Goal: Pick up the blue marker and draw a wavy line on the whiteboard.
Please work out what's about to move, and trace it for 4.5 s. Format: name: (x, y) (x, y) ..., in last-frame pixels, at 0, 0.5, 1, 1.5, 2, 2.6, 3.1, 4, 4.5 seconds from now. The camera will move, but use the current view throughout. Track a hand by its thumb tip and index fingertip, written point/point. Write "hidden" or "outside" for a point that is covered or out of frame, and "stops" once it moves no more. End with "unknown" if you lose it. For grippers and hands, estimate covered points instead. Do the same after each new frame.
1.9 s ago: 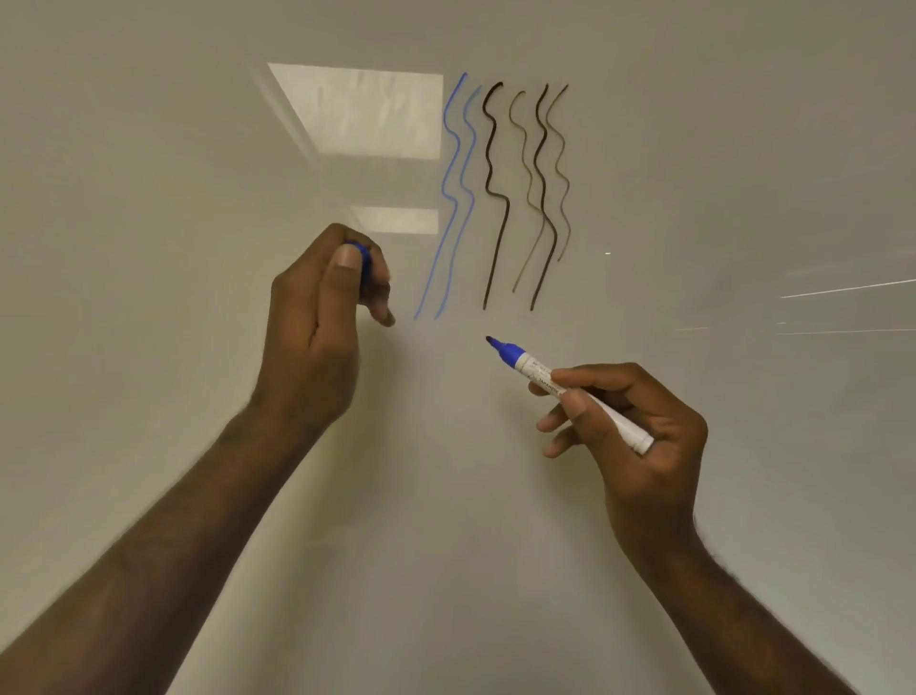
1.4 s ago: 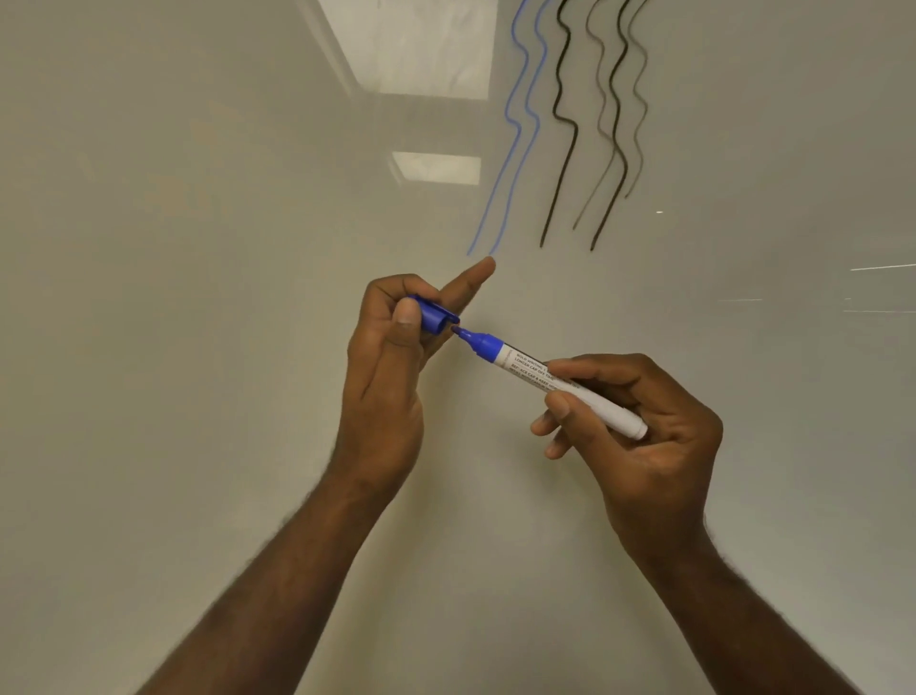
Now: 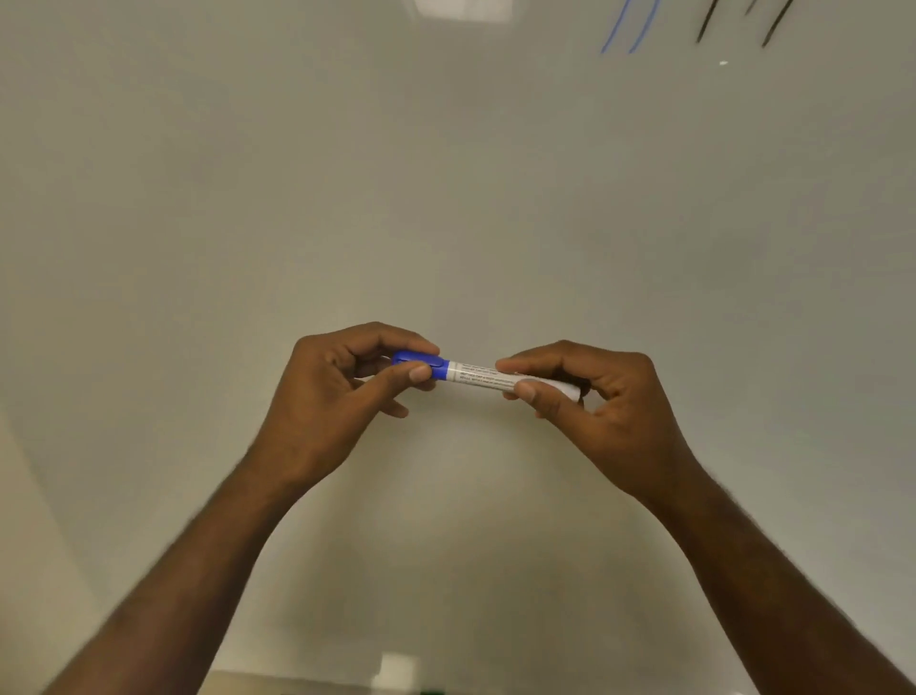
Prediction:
blue marker with white barrel: (487, 377) (405, 512) (355, 625) (324, 692) stops
blue marker with silver barrel: hidden outside outside outside outside outside outside outside (586, 644)
blue marker cap: (421, 365) (347, 506) (311, 613) (294, 677) (295, 687) stops
blue marker cap: hidden outside outside outside outside outside hidden hidden (535, 644)
left hand: (420, 364)/(431, 350) (348, 511)/(353, 494) (310, 614)/(309, 602) (287, 672)/(291, 663) (277, 679)/(282, 673) (277, 678)/(280, 673) (390, 689)/(398, 683) outside (564, 631)/(560, 631)
right hand: (521, 379)/(506, 360) (430, 524)/(418, 503) (377, 637)/(368, 623) outside outside/(345, 694) outside outside outside (619, 645)/(600, 635)

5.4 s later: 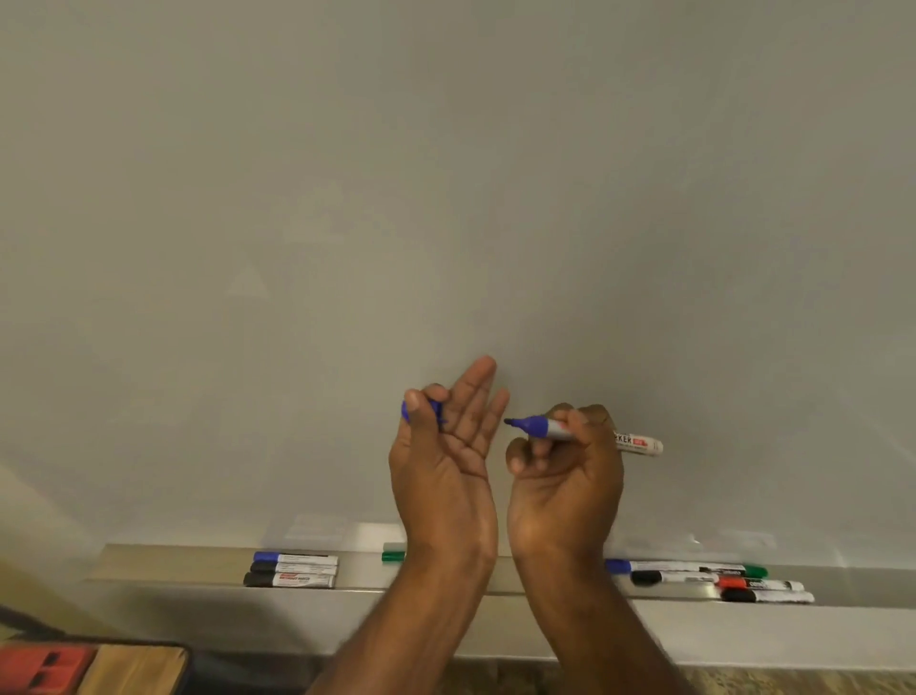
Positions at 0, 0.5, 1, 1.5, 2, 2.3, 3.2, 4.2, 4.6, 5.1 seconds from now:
blue marker with silver barrel: (584, 434) (754, 229) outside hidden hidden hidden hidden outside outside outside
blue marker cap: (421, 411) (452, 208) outside hidden hidden hidden hidden hidden hidden hidden
left hand: (419, 390)/(458, 395) (504, 133)/(569, 172) outside unknown
right hand: (565, 412)/(559, 432) (731, 185)/(715, 211) unknown

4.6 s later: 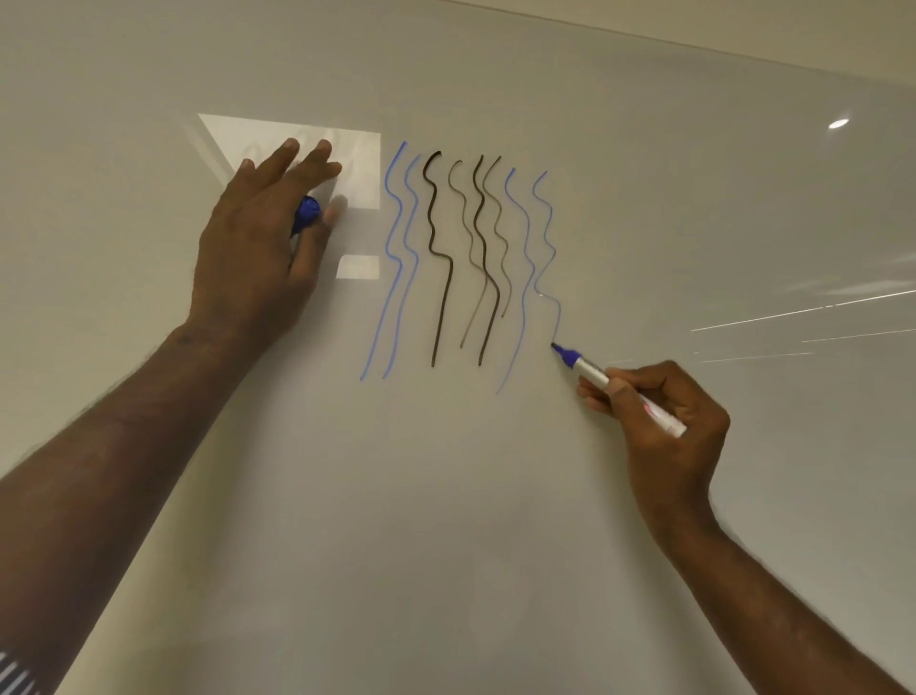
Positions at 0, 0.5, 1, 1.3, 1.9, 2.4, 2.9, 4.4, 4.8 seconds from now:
blue marker with silver barrel: (620, 388) (606, 478) (510, 599) (442, 667) (435, 660) (417, 651) outside outside outside
blue marker cap: (306, 214) (312, 351) (274, 558) (301, 586) (350, 624) (343, 633) outside outside outside
left hand: (321, 203)/(329, 162) (306, 339)/(350, 353) (254, 519)/(302, 531) (287, 558)/(327, 563) (323, 587)/(362, 619) (326, 582)/(354, 632) outside outside outside
right hand: (615, 383)/(611, 386) (602, 466)/(592, 461) (510, 572)/(503, 556) (452, 626)/(445, 604) (445, 601)/(426, 606) (424, 597)/(415, 603) outside outside outside

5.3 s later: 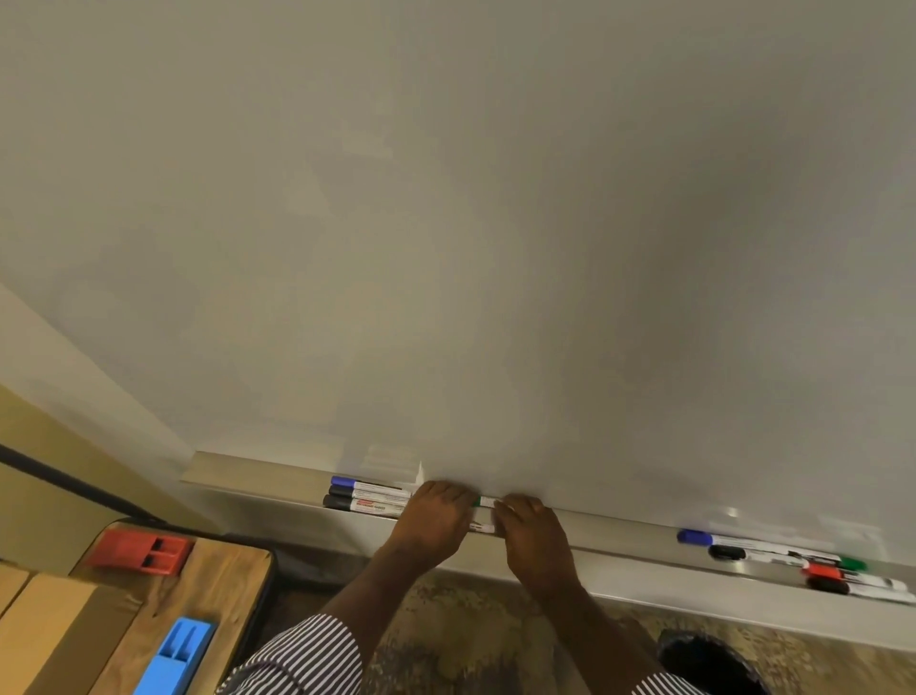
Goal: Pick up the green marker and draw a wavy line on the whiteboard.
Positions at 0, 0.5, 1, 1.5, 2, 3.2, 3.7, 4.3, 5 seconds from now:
green marker: (490, 502) (528, 517) (593, 485) (664, 467) (645, 494) hidden hidden hidden hidden
green marker cap: (474, 499) (505, 492) (545, 482) (591, 451) (546, 469) outside hidden hidden hidden
left hand: (467, 517)/(472, 506) (515, 518)/(517, 507) (571, 485)/(573, 483) (627, 448)/(638, 433) (567, 462)/(599, 460) unknown
right hand: (512, 539)/(499, 516) (557, 543)/(535, 519) (635, 481)/(620, 481) (692, 466)/(650, 459) (640, 475)/(642, 499) unknown

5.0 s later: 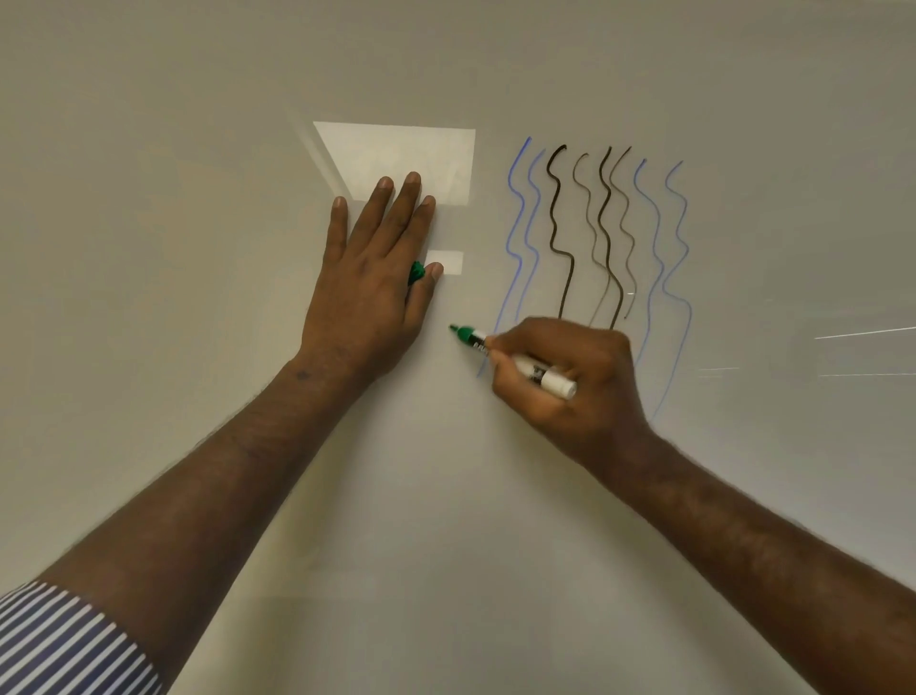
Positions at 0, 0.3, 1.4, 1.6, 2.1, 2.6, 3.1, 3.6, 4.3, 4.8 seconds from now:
green marker: (514, 360) (516, 329) (538, 355) (510, 434) (583, 519) outside outside outside outside outside
green marker cap: (417, 271) (416, 272) (412, 274) (412, 275) (376, 374) outside outside outside outside outside
left hand: (428, 259)/(419, 192) (428, 259)/(419, 193) (425, 261)/(416, 196) (428, 263)/(417, 197) (400, 354)/(393, 295) (415, 675)/(415, 559) outside/(478, 677) outside outside outside
right hand: (499, 347)/(495, 353) (497, 318)/(497, 321) (525, 344)/(523, 352) (498, 420)/(493, 422) (561, 508)/(558, 497) outside outside outside outside outside

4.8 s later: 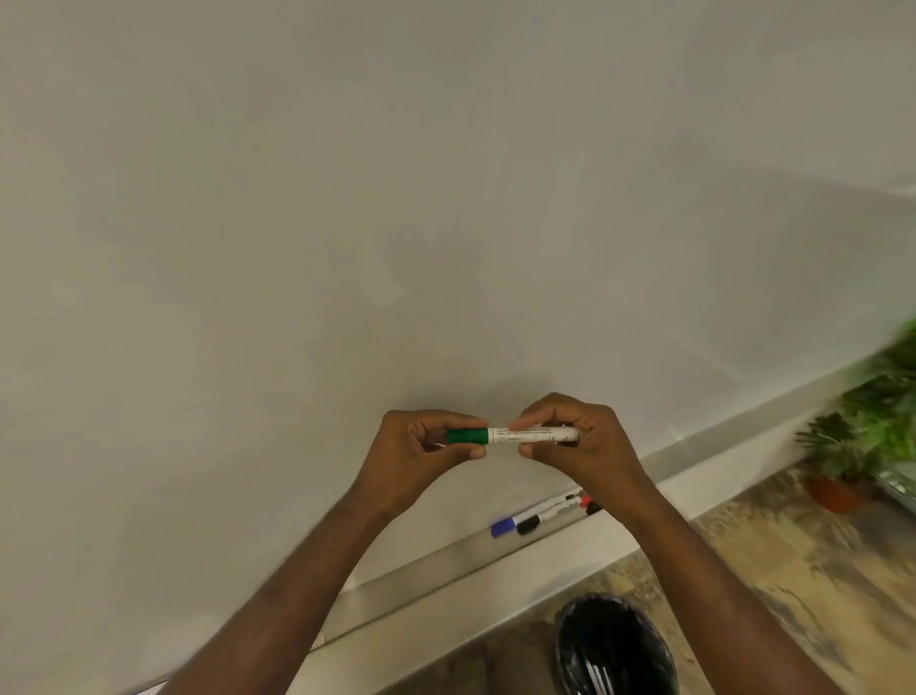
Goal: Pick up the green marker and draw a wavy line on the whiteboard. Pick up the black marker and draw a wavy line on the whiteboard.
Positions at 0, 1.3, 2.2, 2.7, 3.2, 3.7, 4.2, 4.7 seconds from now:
green marker: (512, 434) (649, 601) hidden hidden hidden hidden hidden hidden
black marker: (548, 513) (548, 513) (546, 530) (531, 513) (491, 477) (384, 450) (405, 380) (450, 64)
green marker cap: (467, 436) (631, 591) hidden hidden hidden hidden hidden hidden
black marker cap: (528, 524) (528, 524) (514, 521) (505, 519) (453, 497) (325, 457) (259, 419) (145, 131)
left hand: (480, 451)/(484, 422) (620, 555)/(621, 528) (540, 547)/(545, 517) (512, 515)/(521, 508) (453, 469)/(460, 482) (308, 447)/(342, 433) (232, 397)/(271, 410) (161, 53)/(209, 123)
right hand: (519, 450)/(515, 428) (671, 561)/(659, 544) (568, 539)/(553, 524) (544, 501)/(542, 502) (472, 467)/(471, 479) (362, 436)/(361, 452) (372, 362)/(365, 370) outside

